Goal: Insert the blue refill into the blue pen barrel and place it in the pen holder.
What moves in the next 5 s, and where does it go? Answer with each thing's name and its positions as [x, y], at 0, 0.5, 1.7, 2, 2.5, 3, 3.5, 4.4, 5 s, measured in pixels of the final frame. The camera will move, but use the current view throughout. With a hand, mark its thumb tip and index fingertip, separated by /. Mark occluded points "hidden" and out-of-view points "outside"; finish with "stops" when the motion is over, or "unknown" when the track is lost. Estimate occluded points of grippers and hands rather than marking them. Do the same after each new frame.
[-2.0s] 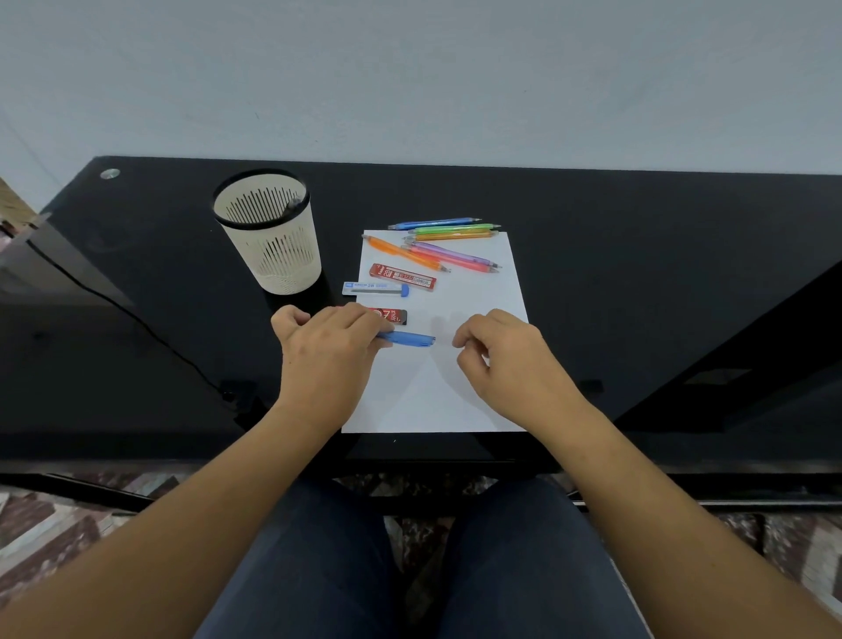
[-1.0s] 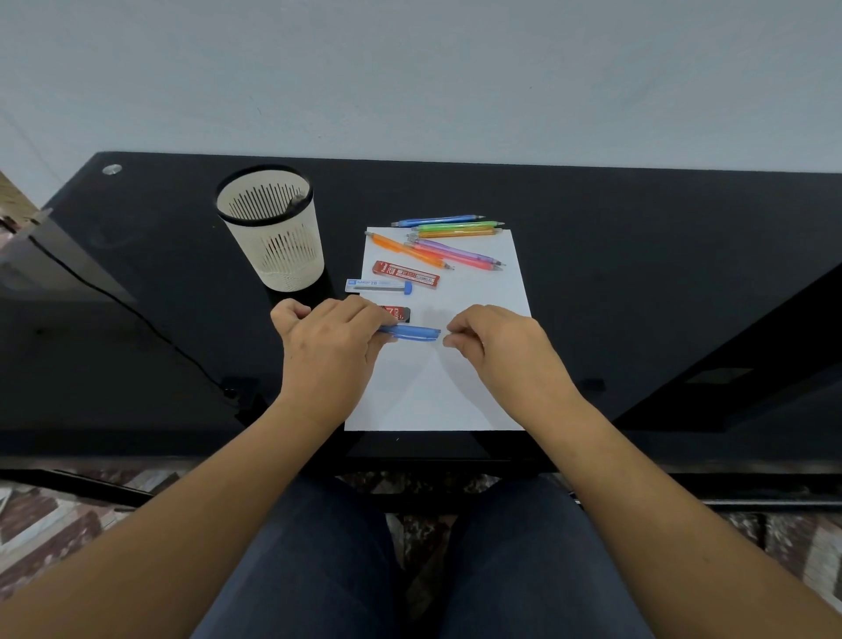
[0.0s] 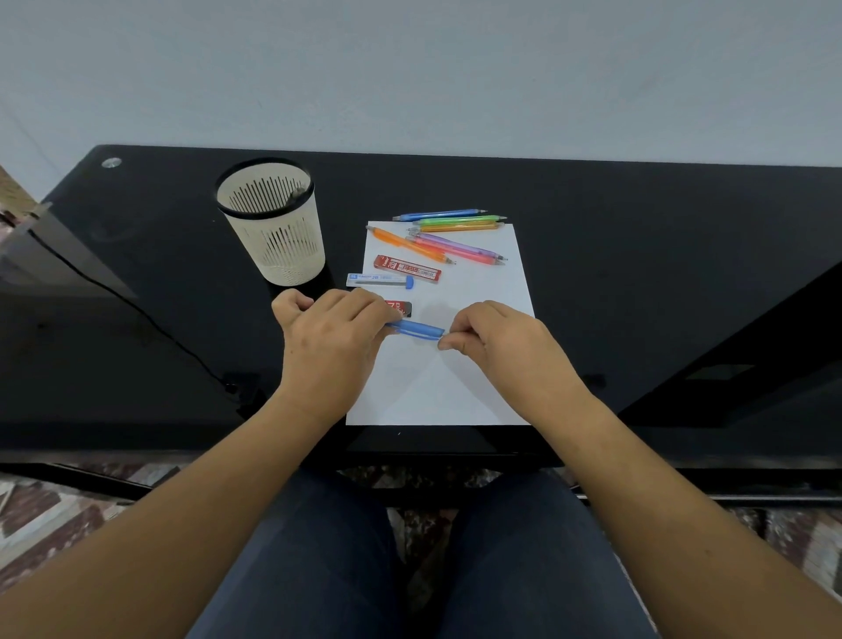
blue mechanical pencil: [399, 325] [394, 330] [439, 301] [462, 283] [463, 259] [465, 259] [464, 266] stops
left hand: [391, 315]/[384, 311] [387, 325]/[384, 317] [381, 344]/[362, 306] [368, 338]/[358, 313] [365, 339]/[362, 333] stops
right hand: [439, 337]/[449, 326] [455, 334]/[447, 321] [472, 309]/[467, 283] [476, 276]/[472, 258] [474, 221]/[488, 192] [477, 211]/[489, 183] [470, 218]/[484, 191] stops

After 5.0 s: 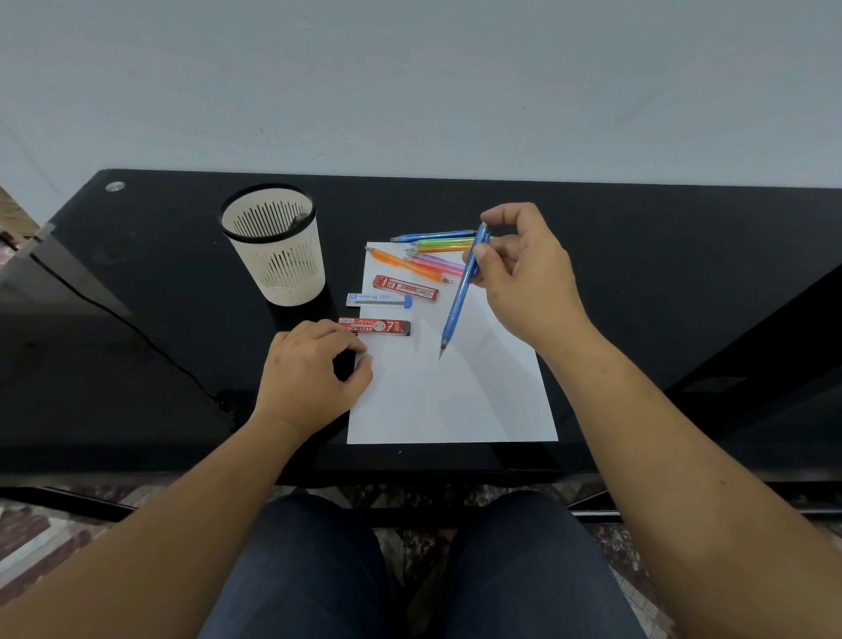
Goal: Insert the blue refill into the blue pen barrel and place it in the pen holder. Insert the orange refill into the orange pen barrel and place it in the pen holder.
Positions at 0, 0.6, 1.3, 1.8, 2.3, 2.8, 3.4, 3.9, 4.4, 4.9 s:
blue mechanical pencil: [463, 289] [462, 290] [418, 189] [296, 181] [288, 222] stops
orange mechanical pencil: [407, 265] [407, 265] [407, 265] [407, 265] [407, 265] [407, 265] [407, 265] [412, 255] [447, 302] [446, 364]
left hand: [365, 357]/[362, 353] [365, 357]/[362, 354] [264, 277]/[252, 267] [220, 242]/[217, 222] [232, 241]/[228, 224] [371, 265]/[369, 256] [391, 283]/[389, 268] [387, 291]/[384, 277] [390, 318]/[381, 296] [404, 375]/[404, 353]
right hand: [470, 244]/[482, 218] [469, 246]/[481, 221] [431, 158]/[447, 117] [306, 157]/[317, 139] [309, 194]/[307, 186] [459, 247]/[456, 237] [435, 265]/[432, 258] [429, 268]/[434, 261] [469, 318]/[473, 311] [495, 359]/[490, 361]

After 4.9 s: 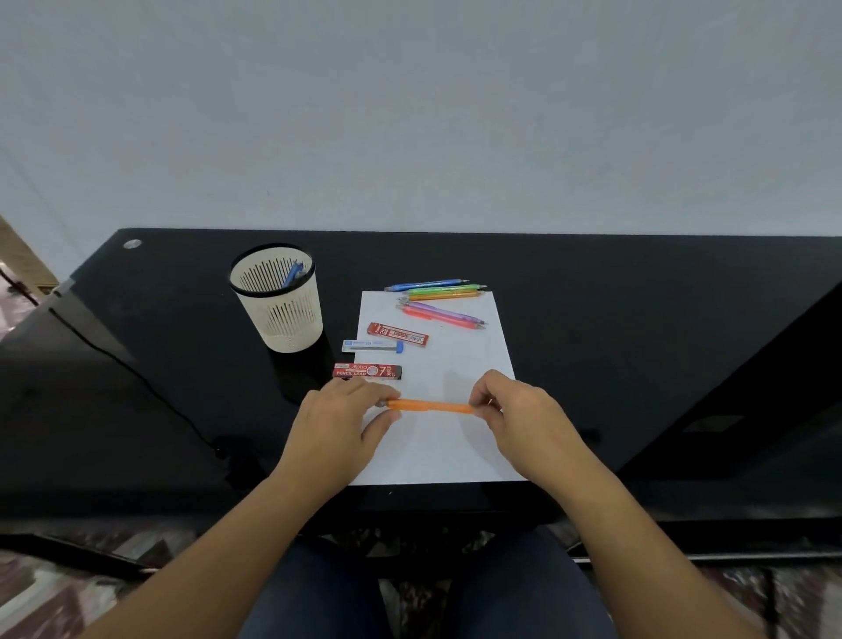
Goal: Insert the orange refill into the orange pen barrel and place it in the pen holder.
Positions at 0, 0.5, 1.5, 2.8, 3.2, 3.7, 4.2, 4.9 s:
orange mechanical pencil: [434, 406] [441, 388] [439, 388] [419, 394] [407, 396] [388, 390] [394, 393] [395, 394]
left hand: [395, 418]/[395, 396] [380, 406]/[372, 380] [375, 404]/[363, 376] [397, 393]/[397, 386] [381, 400]/[385, 390] [364, 396]/[369, 383] [373, 400]/[377, 387] [377, 402]/[381, 387]
right hand: [479, 401]/[474, 403] [463, 398]/[461, 384] [439, 388]/[424, 359] [438, 393]/[432, 376] [453, 394]/[443, 385] [480, 384]/[464, 377] [486, 401]/[461, 374] [449, 391]/[446, 385]

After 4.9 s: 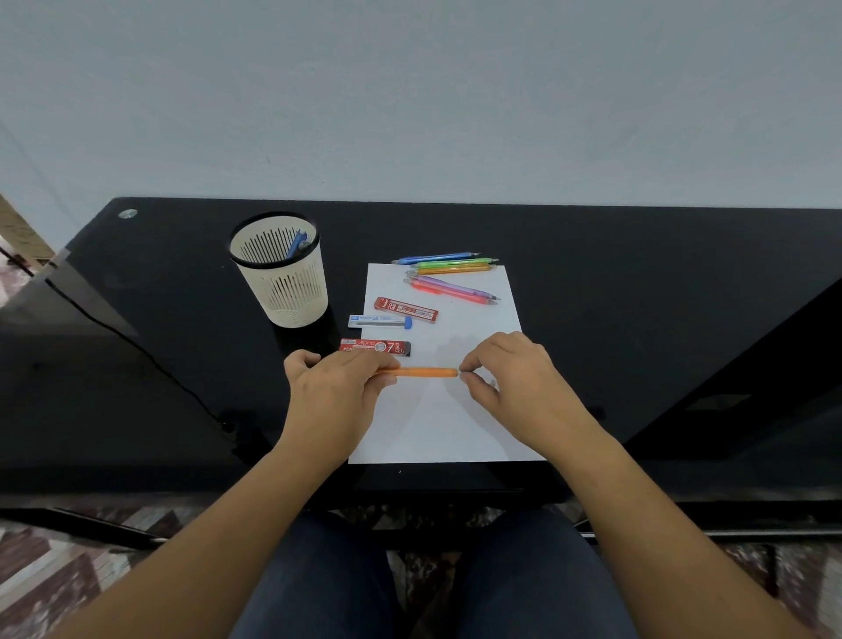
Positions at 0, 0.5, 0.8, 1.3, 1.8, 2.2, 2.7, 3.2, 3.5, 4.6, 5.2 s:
orange mechanical pencil: [404, 372] [394, 371] [396, 373] [407, 375] [428, 374] [430, 380] [422, 380] stops
clear lead case with blue cap: [380, 321] [380, 321] [380, 321] [380, 321] [380, 321] [380, 321] [380, 321] [392, 319] [420, 344] [421, 368] [429, 363]
left hand: [385, 380]/[390, 364] [374, 377]/[378, 363] [377, 381]/[381, 367] [389, 383]/[392, 369] [407, 378]/[413, 367] [403, 361]/[404, 356] [381, 310]/[381, 287] [391, 319]/[387, 300] [418, 341]/[419, 315] [408, 364]/[411, 334] [416, 361]/[416, 334]
right hand: [461, 369]/[458, 363] [476, 383]/[473, 381] [470, 389]/[468, 375] [445, 384]/[444, 356] [447, 361]/[447, 360] [447, 374]/[444, 367] [449, 356]/[448, 340] [456, 344]/[454, 329] [435, 356]/[442, 308] [462, 374]/[441, 339] [464, 372]/[452, 331]

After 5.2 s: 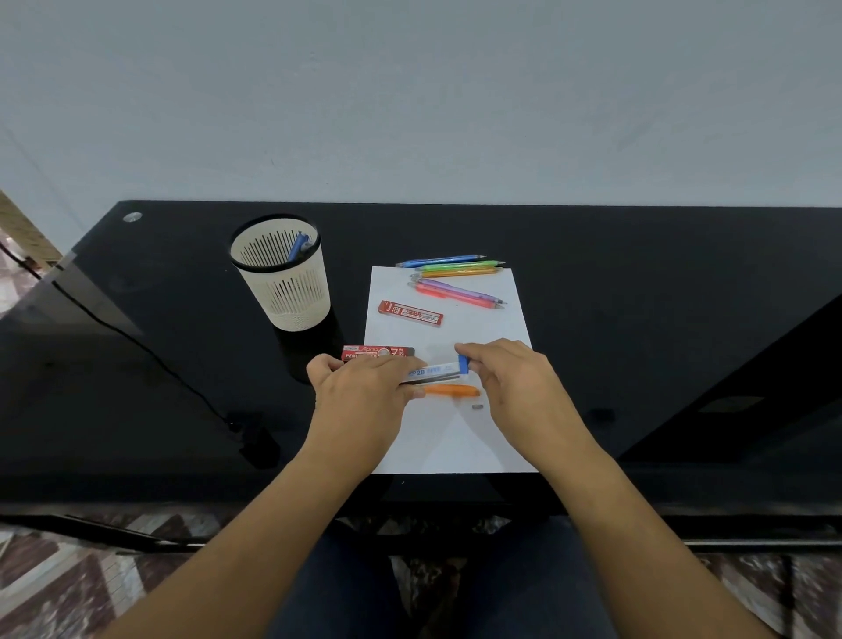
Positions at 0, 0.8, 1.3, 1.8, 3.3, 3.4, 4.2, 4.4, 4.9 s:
clear lead case with blue cap: [433, 372] [426, 349] [427, 355] [428, 361] [419, 357] stops
left hand: [419, 369]/[420, 340] [399, 363]/[402, 339] [418, 361]/[409, 332] [414, 357]/[413, 327] [382, 373]/[402, 319] [383, 371]/[401, 321] [383, 371]/[401, 328] [379, 367]/[400, 340] [379, 371]/[400, 341]
right hand: [469, 379]/[456, 338] [447, 367]/[454, 316] [453, 362]/[452, 316] [465, 356]/[461, 335] [443, 371]/[444, 352] stops

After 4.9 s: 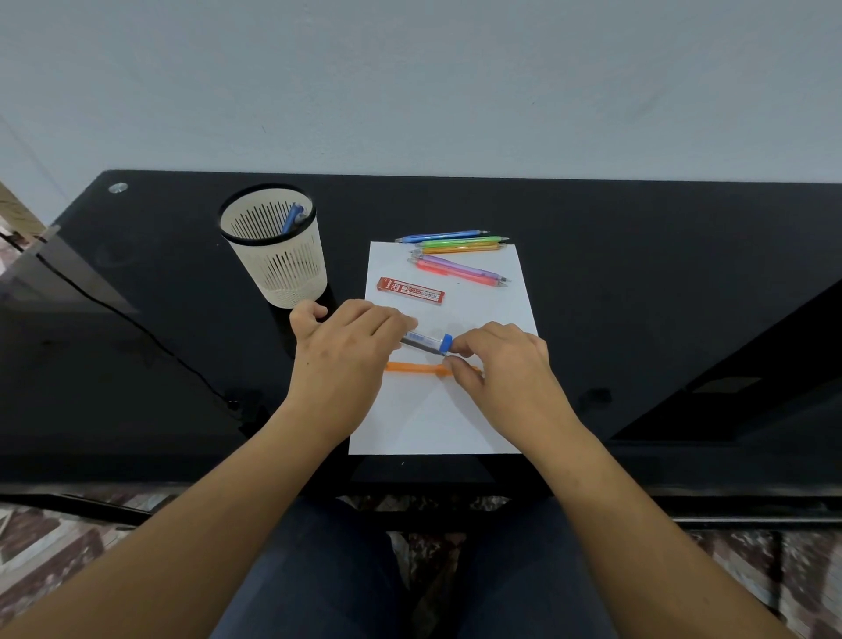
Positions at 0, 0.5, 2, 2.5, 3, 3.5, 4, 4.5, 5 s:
clear lead case with blue cap: [418, 339] [419, 338] [421, 339] [407, 333] [372, 323] [421, 359] [433, 362] [399, 343] [420, 356]
thin pencil lead: hidden hidden hidden [444, 347] [442, 332] [434, 319] [423, 322] [443, 335] [448, 346]
left hand: [378, 350]/[400, 319] [380, 345]/[398, 318] [379, 343]/[401, 311] [371, 339]/[386, 318] [356, 336]/[353, 317] [386, 368]/[412, 343] [405, 370]/[418, 346] [387, 340]/[393, 311] [419, 334]/[429, 335]
right hand: [446, 350]/[444, 336] [449, 351]/[446, 351] [446, 352]/[446, 341] [455, 345]/[449, 340] [475, 340]/[470, 342] [469, 323]/[466, 325] [455, 322]/[454, 321] [478, 331]/[471, 329] [465, 345]/[465, 315]

